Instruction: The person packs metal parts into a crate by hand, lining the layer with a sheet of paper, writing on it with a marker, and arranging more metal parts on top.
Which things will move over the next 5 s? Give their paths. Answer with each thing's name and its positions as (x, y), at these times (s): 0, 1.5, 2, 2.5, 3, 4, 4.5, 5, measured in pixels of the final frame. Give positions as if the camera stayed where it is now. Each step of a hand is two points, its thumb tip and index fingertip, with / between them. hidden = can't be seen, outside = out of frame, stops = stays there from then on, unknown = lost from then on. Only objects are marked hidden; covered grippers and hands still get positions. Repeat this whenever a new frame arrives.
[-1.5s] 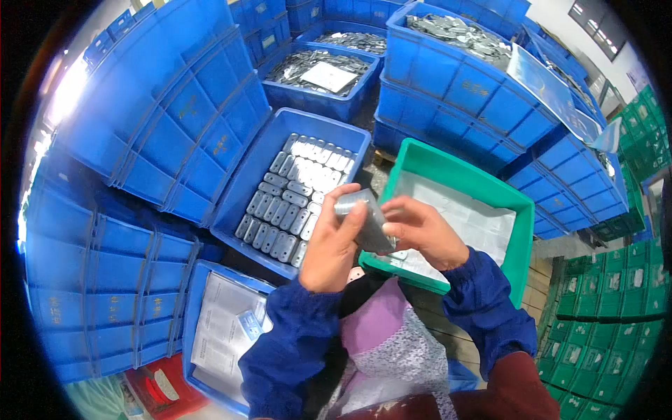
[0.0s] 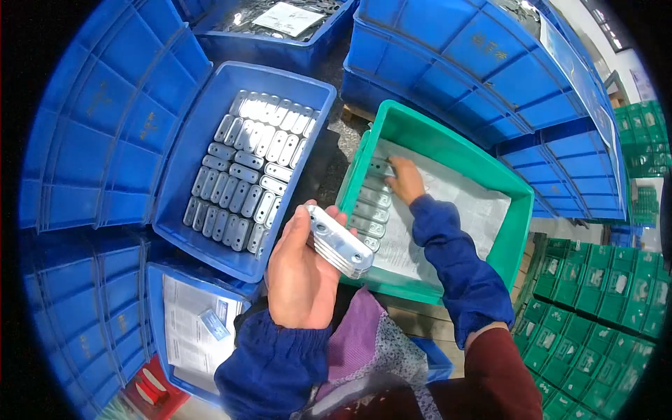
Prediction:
stack of oblong metal plates: (339, 241) (346, 255) (345, 255) (350, 255) (364, 259) (410, 229) (415, 213) (420, 200)
small stack of oblong metal plates: (382, 167) (392, 260) (399, 248) (400, 235) (400, 238) (413, 252) stops
left hand: (300, 210)/(317, 205) (300, 219)/(321, 212) (298, 218)/(320, 211) (304, 217)/(321, 212) (320, 215)/(330, 208) (389, 237)/(368, 202) (392, 239)/(377, 206) (396, 237)/(383, 208)
right hand: (388, 179)/(389, 159) (400, 271)/(399, 253) (405, 260)/(406, 240) (406, 247)/(407, 227) (408, 251)/(405, 230) (408, 236)/(411, 214) (414, 219)/(415, 199) (415, 207)/(417, 186)

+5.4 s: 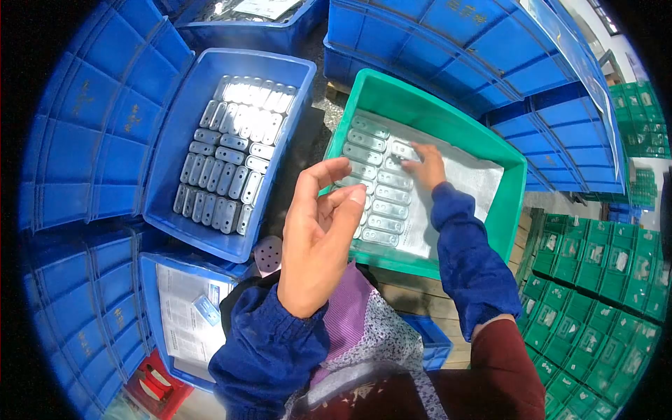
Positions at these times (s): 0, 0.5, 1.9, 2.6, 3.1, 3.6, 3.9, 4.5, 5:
white paper slips: hidden hidden hidden hidden (232, 214) (232, 214) (232, 214) (232, 214) (207, 246)
left hand: (363, 194)/(350, 165) (354, 187)/(340, 160) (337, 185)/(328, 158) (312, 181)/(307, 155) (277, 184)/(276, 154) (268, 194)/(271, 155) (324, 211)/(319, 177) (193, 245)/(178, 216) (240, 199)/(240, 199)
right hand: (404, 166)/(409, 145) (405, 162)/(407, 143) (394, 227)/(401, 219) (386, 225)/(384, 217) (360, 197)/(358, 192) (364, 173)/(364, 170) (365, 166)/(364, 155) (242, 129)/(233, 118) (248, 233)/(254, 228)

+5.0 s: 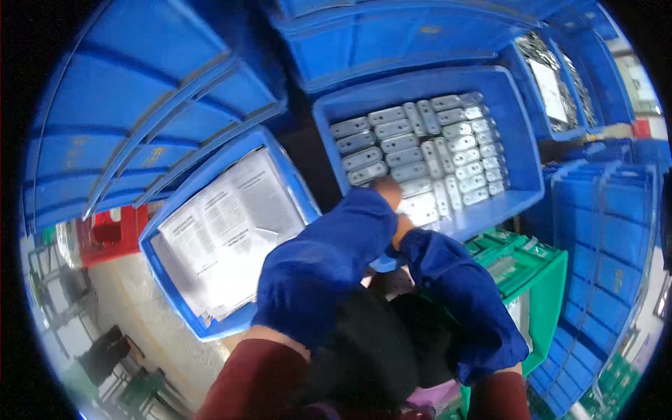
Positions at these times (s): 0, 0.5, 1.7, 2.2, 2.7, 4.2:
white paper slips: (349, 213) (298, 222) (299, 272) (552, 384) (545, 359) (542, 362)
stack of oblong metal plates: hidden (385, 214) (520, 352) (490, 336) (506, 325) (472, 345)
left hand: (394, 195)/(391, 191) (290, 235)/(283, 229) (305, 291)/(299, 271) (551, 397)/(563, 376) (550, 375)/(560, 350) (549, 377)/(555, 351)
right hand: (378, 232)/(384, 232) (378, 228)/(386, 225) (521, 360)/(523, 347) (481, 343)/(493, 338) (499, 334)/(505, 331) (468, 355)/(479, 346)

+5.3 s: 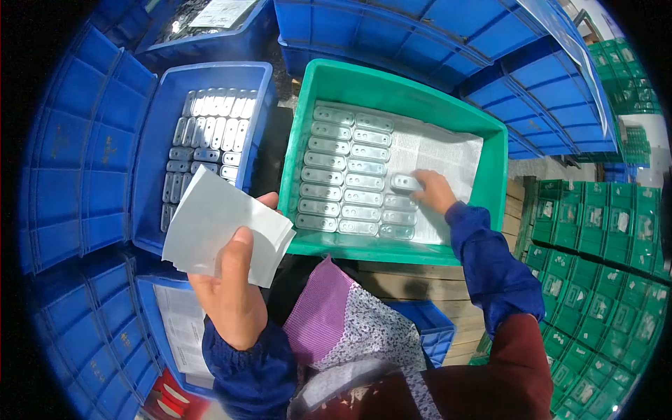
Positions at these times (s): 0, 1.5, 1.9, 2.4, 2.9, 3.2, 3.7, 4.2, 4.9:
white paper slips: (226, 227) (224, 262) (128, 325) (199, 325) (197, 319) (198, 316) (203, 318) (201, 320) (197, 323)
stack of oblong metal plates: (405, 183) hidden hidden hidden hidden hidden hidden hidden (416, 163)
stack of oblong metal plates: hidden hidden (229, 238) (232, 240) (232, 240) (238, 237) (244, 234) (222, 237) (440, 145)
left hand: (242, 228)/(232, 193) (217, 275)/(237, 231) (126, 318)/(126, 299) (198, 322)/(207, 318) (193, 315)/(206, 310) (194, 313)/(207, 308) (200, 315)/(212, 310) (204, 316)/(210, 309) (225, 306)/(221, 281)
right hand: (415, 196)/(413, 177) (194, 192)/(179, 182) (233, 240)/(236, 237) (233, 243)/(234, 243) (228, 236)/(230, 232) (230, 220)/(231, 212) (234, 220)/(237, 215) (218, 236)/(222, 235) (449, 151)/(449, 144)

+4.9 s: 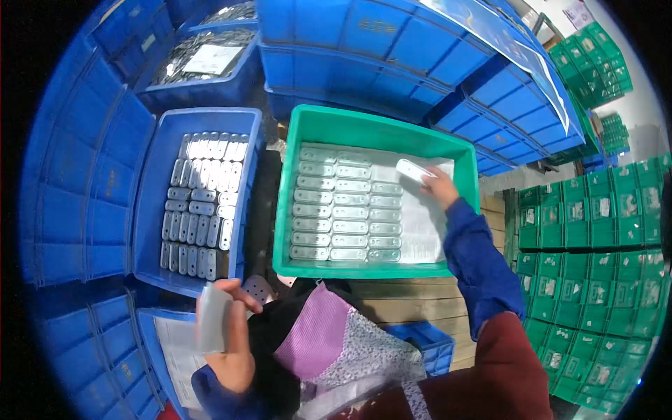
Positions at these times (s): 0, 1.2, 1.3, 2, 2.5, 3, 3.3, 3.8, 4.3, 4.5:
white paper slips: (213, 318) (245, 279) (244, 279) (243, 281) (250, 281) (245, 279) (244, 281) (158, 328) (167, 352) (170, 348)
stack of oblong metal plates: (414, 171) (387, 162) (386, 161) (386, 160) (413, 253) (414, 242) (414, 227) hidden hidden hidden
left hand: (238, 303)/(235, 282) (265, 265)/(260, 255) (263, 265)/(259, 255) (263, 267)/(257, 254) (271, 266)/(267, 255) (266, 265)/(261, 252) (266, 265)/(261, 253) (162, 309)/(158, 297) (156, 344)/(165, 336) (162, 338)/(172, 331)
right hand: (422, 176)/(422, 169) (397, 171)/(395, 157) (396, 168)/(394, 157) (398, 166)/(395, 156) (424, 259)/(419, 245) (425, 249)/(420, 236) (424, 235)/(421, 222) (262, 231)/(245, 216) (234, 274)/(240, 269) (236, 273)/(239, 266)

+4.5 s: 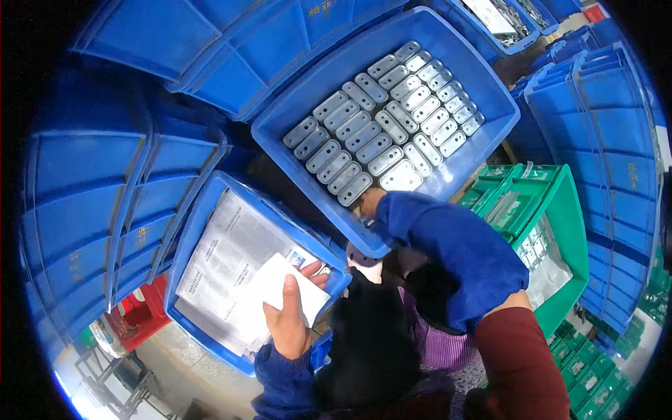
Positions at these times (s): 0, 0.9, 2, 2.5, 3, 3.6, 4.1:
white paper slips: (286, 291) (557, 331) (571, 298) stops
stack of oblong metal plates: (364, 215) (561, 333) (527, 291) (534, 283) (541, 275) (545, 264) (548, 266)
left hand: (290, 277)/(296, 263) (560, 344)/(560, 324) (574, 309)/(571, 296) stops
right hand: (359, 209)/(364, 204) (541, 356)/(568, 321) (529, 300)/(533, 289) (536, 292)/(541, 281) (540, 285)/(546, 274) (543, 277)/(551, 265) (548, 276)/(556, 266)

